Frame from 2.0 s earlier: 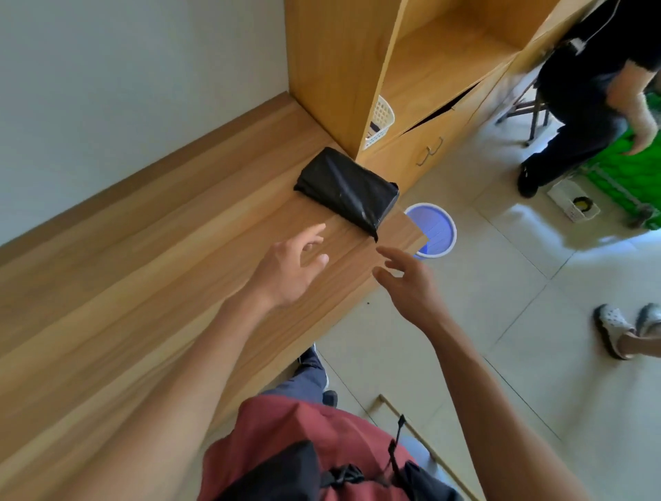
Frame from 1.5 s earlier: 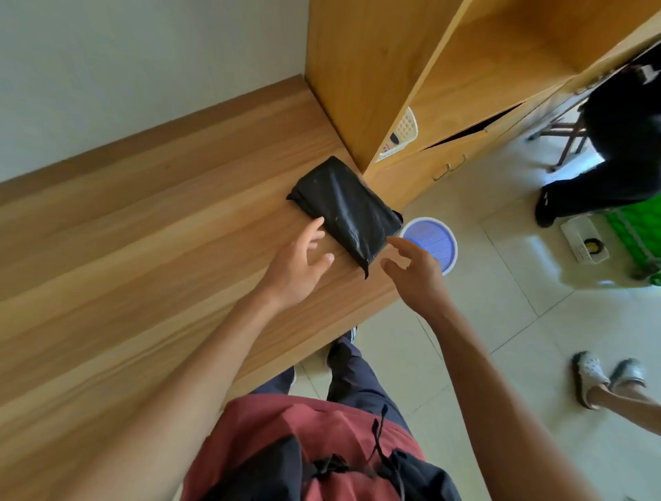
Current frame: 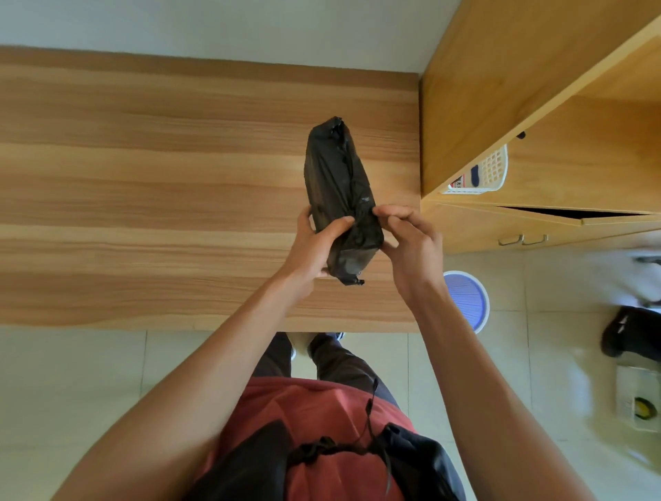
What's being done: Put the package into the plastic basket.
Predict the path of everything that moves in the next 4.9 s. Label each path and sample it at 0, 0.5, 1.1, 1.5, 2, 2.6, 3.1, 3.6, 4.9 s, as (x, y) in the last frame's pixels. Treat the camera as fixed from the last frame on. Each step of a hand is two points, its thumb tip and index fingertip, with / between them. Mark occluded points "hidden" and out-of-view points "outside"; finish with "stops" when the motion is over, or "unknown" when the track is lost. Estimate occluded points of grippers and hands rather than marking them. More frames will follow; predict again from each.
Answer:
black plastic mailer package with white label: (342, 198) (321, 164) (324, 158) (308, 161) (288, 200) (259, 145) (146, 114) (92, 140) outside
left hand: (350, 218)/(321, 206) (313, 204)/(309, 185) (301, 206)/(296, 179) (283, 218)/(268, 180) (206, 224)/(223, 182) (119, 172)/(87, 149) (133, 179)/(84, 131) (83, 221)/(30, 175) outside
right hand: (389, 224)/(379, 217) (350, 217)/(328, 224) (350, 208)/(363, 190) (334, 214)/(345, 187) (362, 156)/(378, 135) (294, 191)/(326, 181) (185, 193)/(217, 166) (139, 192)/(132, 145) outside

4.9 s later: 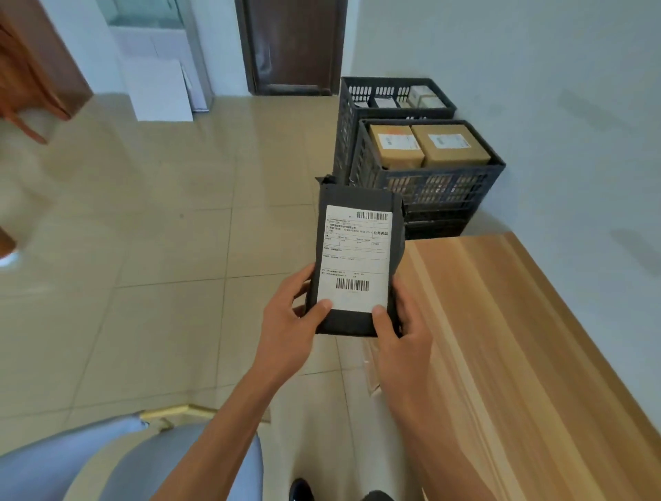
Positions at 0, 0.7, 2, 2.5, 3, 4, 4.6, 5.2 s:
black plastic mailer package with white label: (357, 258) (333, 155) (326, 76) (339, 63) (348, 55) (366, 79) (362, 93) (362, 100)
left hand: (323, 304)/(318, 262) (308, 186)/(305, 158) (305, 88)/(310, 74) (323, 72)/(328, 60) (331, 62)/(337, 58) (355, 76)/(357, 81) (356, 86)/(364, 87) (355, 95)/(363, 96)
right hand: (378, 308)/(390, 274) (354, 189)/(360, 165) (334, 96)/(341, 83) (347, 80)/(353, 68) (350, 69)/(358, 60) (379, 93)/(380, 84) (374, 105)/(373, 95) (361, 109)/(371, 107)

